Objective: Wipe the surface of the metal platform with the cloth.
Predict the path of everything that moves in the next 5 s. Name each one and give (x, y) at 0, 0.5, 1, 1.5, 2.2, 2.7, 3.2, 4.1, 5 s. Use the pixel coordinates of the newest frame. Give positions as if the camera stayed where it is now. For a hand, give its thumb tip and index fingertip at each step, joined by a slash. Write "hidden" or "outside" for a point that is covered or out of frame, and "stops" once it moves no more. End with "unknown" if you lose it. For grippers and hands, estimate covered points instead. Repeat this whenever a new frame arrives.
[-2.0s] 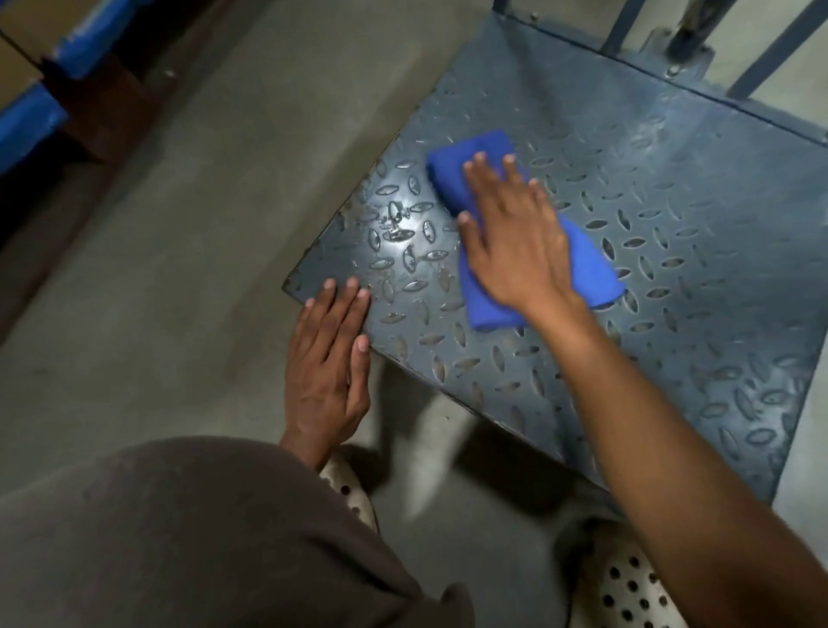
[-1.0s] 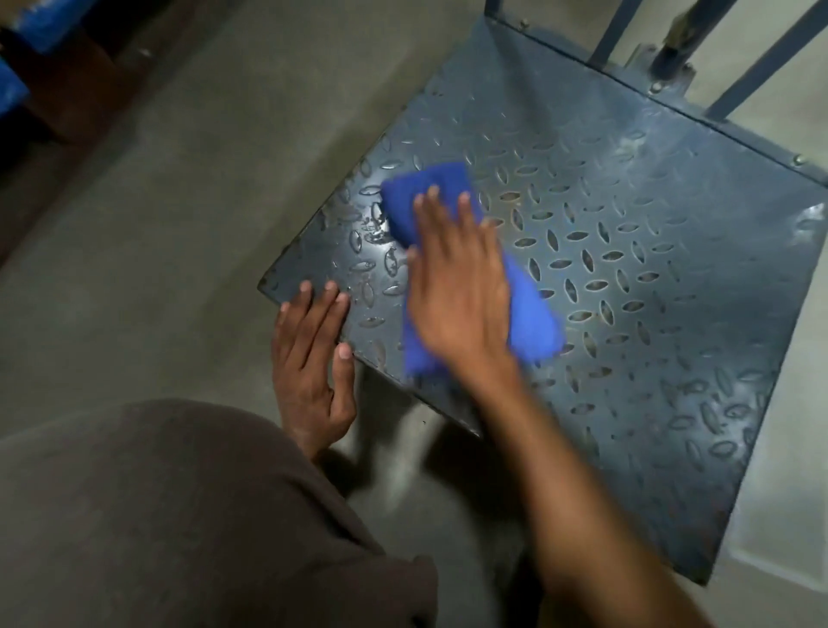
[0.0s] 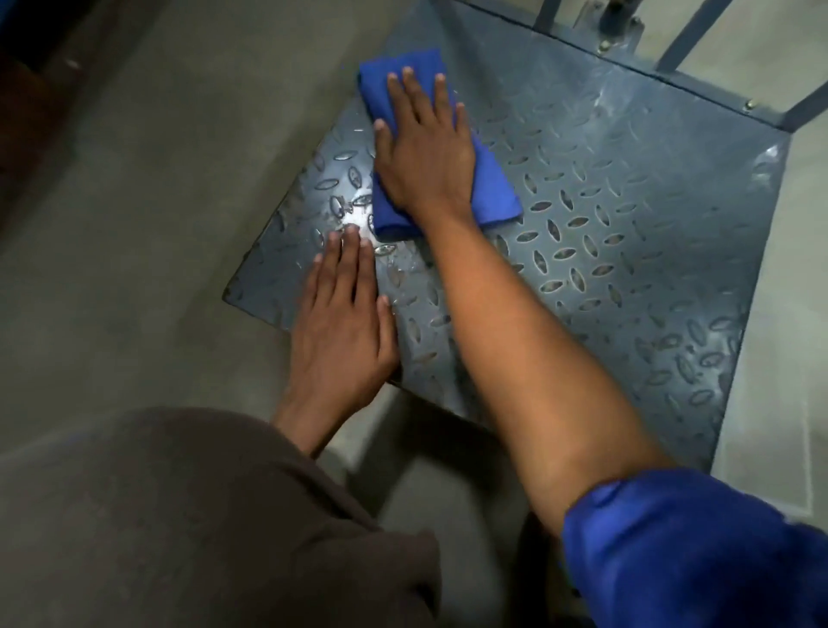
folded blue cloth: (430, 149) (469, 264) (521, 117) (490, 186) (735, 220) (521, 233) (461, 345) (403, 294) (359, 282)
left hand: (381, 288)/(358, 232) (404, 212)/(386, 157) (418, 128)/(397, 81) (414, 135)/(394, 89) (563, 156)/(552, 101) (433, 236)/(418, 182) (378, 275)/(375, 218) (263, 276)/(261, 232) (359, 183)/(405, 149)
right hand: (383, 118)/(400, 72) (426, 231)/(444, 183) (479, 83)/(489, 42) (446, 156)/(448, 111) (716, 171)/(747, 145) (484, 198)/(505, 148) (425, 308)/(453, 257) (347, 300)/(336, 244) (303, 275)/(279, 227)

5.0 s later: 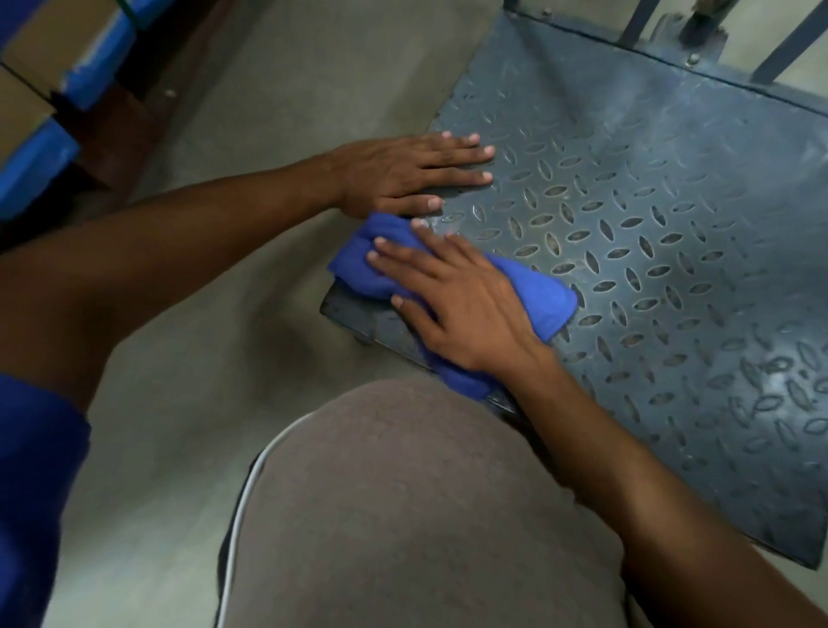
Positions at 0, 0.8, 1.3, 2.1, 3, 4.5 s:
folded blue cloth: (450, 298) (431, 302) (427, 285) (465, 357) (413, 304) (520, 207)
left hand: (449, 201)/(495, 168) (448, 177)/(493, 154) (452, 175)/(493, 151) (451, 171)/(493, 144) (454, 170)/(495, 140) (356, 263)/(341, 232)
right hand: (398, 290)/(376, 244) (384, 305)/(361, 273) (372, 277)/(358, 242) (405, 344)/(402, 296) (358, 290)/(366, 239) (461, 186)/(466, 142)

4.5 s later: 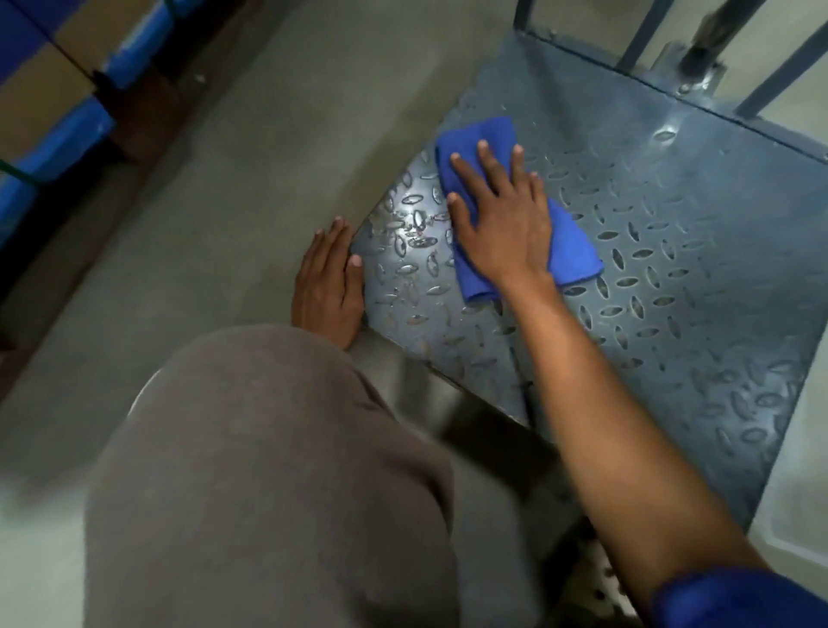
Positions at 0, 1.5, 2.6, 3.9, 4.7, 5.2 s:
folded blue cloth: (507, 214) (467, 230) (436, 242) (480, 155) (535, 87) (442, 196)
left hand: (353, 250)/(342, 221) (327, 357)/(391, 302) (427, 363)/(430, 333) (432, 356)/(430, 322) stops
right hand: (454, 190)/(463, 150) (419, 217)/(416, 179) (379, 253)/(365, 211) (424, 163)/(409, 127) (480, 78)/(479, 53) (386, 194)/(380, 166)

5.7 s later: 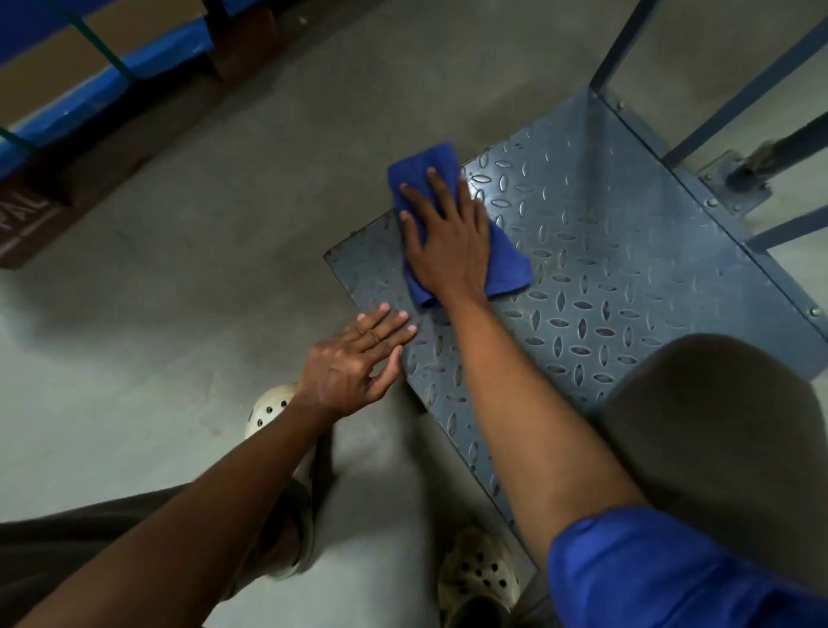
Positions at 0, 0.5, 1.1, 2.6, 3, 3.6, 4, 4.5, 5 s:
folded blue cloth: (452, 229) (523, 207) (690, 357) (516, 488) (548, 535) (452, 337) (421, 304) (372, 321) (475, 344)
left hand: (397, 342)/(409, 319) (438, 270)/(445, 242) (483, 269)/(503, 215) (515, 351)/(552, 304) (527, 301)/(567, 285) (518, 258)/(563, 253) (502, 221)/(543, 212) (502, 219)/(545, 205) (456, 247)/(477, 208)
right hand: (407, 210)/(413, 180) (487, 178)/(508, 146) (686, 302)/(733, 300) (526, 452)/(576, 471) (558, 496)/(610, 515) (443, 296)/(482, 278) (406, 266)/(436, 242) (336, 307)/(333, 273) (463, 301)/(495, 280)

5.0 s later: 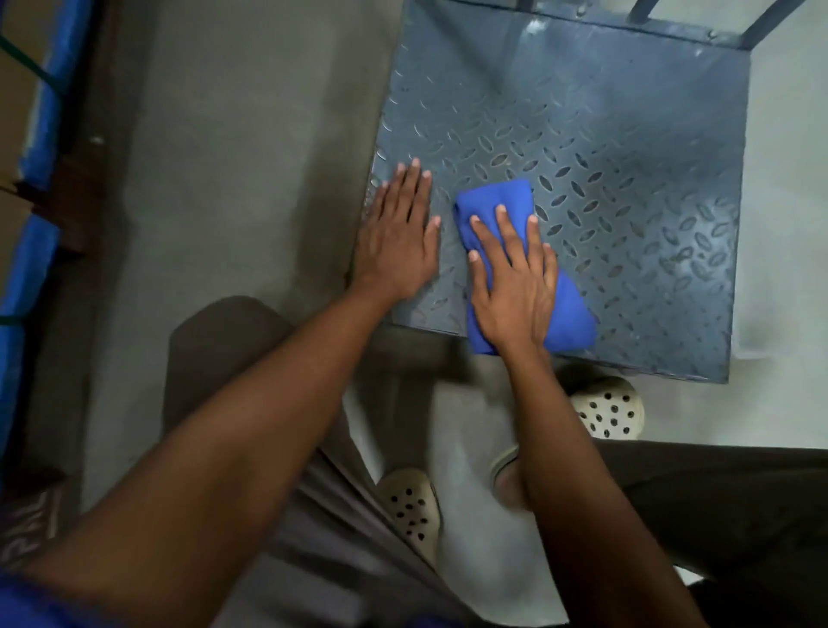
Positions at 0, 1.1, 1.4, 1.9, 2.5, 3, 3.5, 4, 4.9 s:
folded blue cloth: (516, 272) (386, 263) (388, 261) (389, 239) (372, 274) (373, 282) (375, 271) (369, 295) (385, 290)
left hand: (433, 213)/(419, 169) (432, 324)/(402, 299) (436, 325)/(404, 300) (435, 319)/(398, 302) (463, 355)/(424, 331) (468, 353)/(468, 318) (478, 339)/(473, 315) stops
right hand: (479, 249)/(487, 212) (348, 291)/(326, 291) (349, 294)/(333, 293) (350, 262)/(324, 244) (337, 317)/(316, 301) (345, 331)/(318, 313) (339, 314)/(319, 299) (342, 329)/(326, 324) (355, 312)/(338, 318)

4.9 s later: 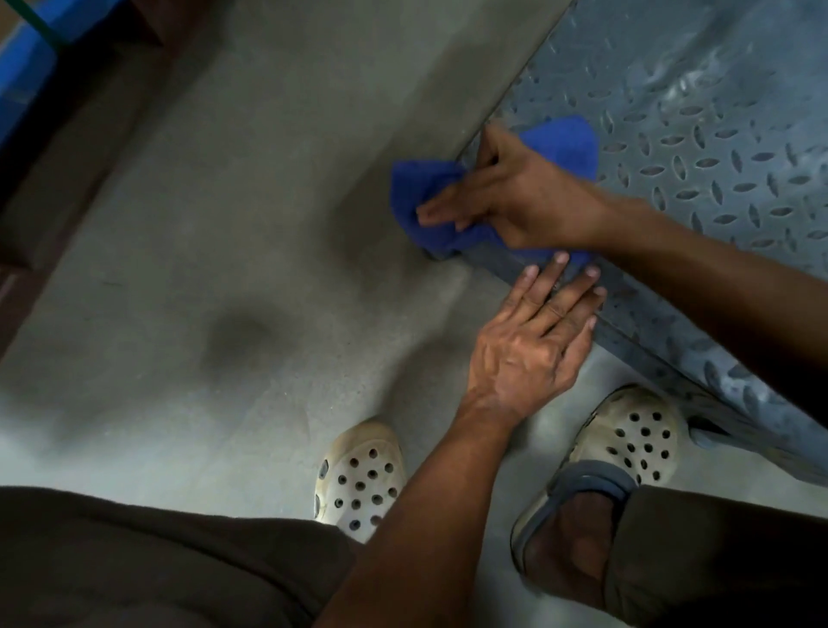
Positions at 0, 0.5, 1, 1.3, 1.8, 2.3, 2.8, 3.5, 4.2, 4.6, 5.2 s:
folded blue cloth: (499, 192) (501, 196) (528, 147) (586, 74) (608, 51) outside (614, 216) (686, 312) outside outside (818, 454)
left hand: (575, 310)/(579, 280) (574, 311)/(580, 281) (490, 222)/(494, 199) (532, 181)/(530, 129) (533, 136)/(536, 74) (549, 108)/(545, 56) (571, 138)/(574, 96) (643, 258)/(655, 205) (772, 357)/(800, 289) (769, 359)/(801, 294) (780, 371)/(802, 312)
right hand: (450, 204)/(424, 204) (458, 191)/(429, 187) (485, 144)/(442, 140) (541, 37)/outside (560, 25)/outside outside (606, 169)/(670, 137) (669, 272)/(692, 246) outside outside (795, 435)/outside

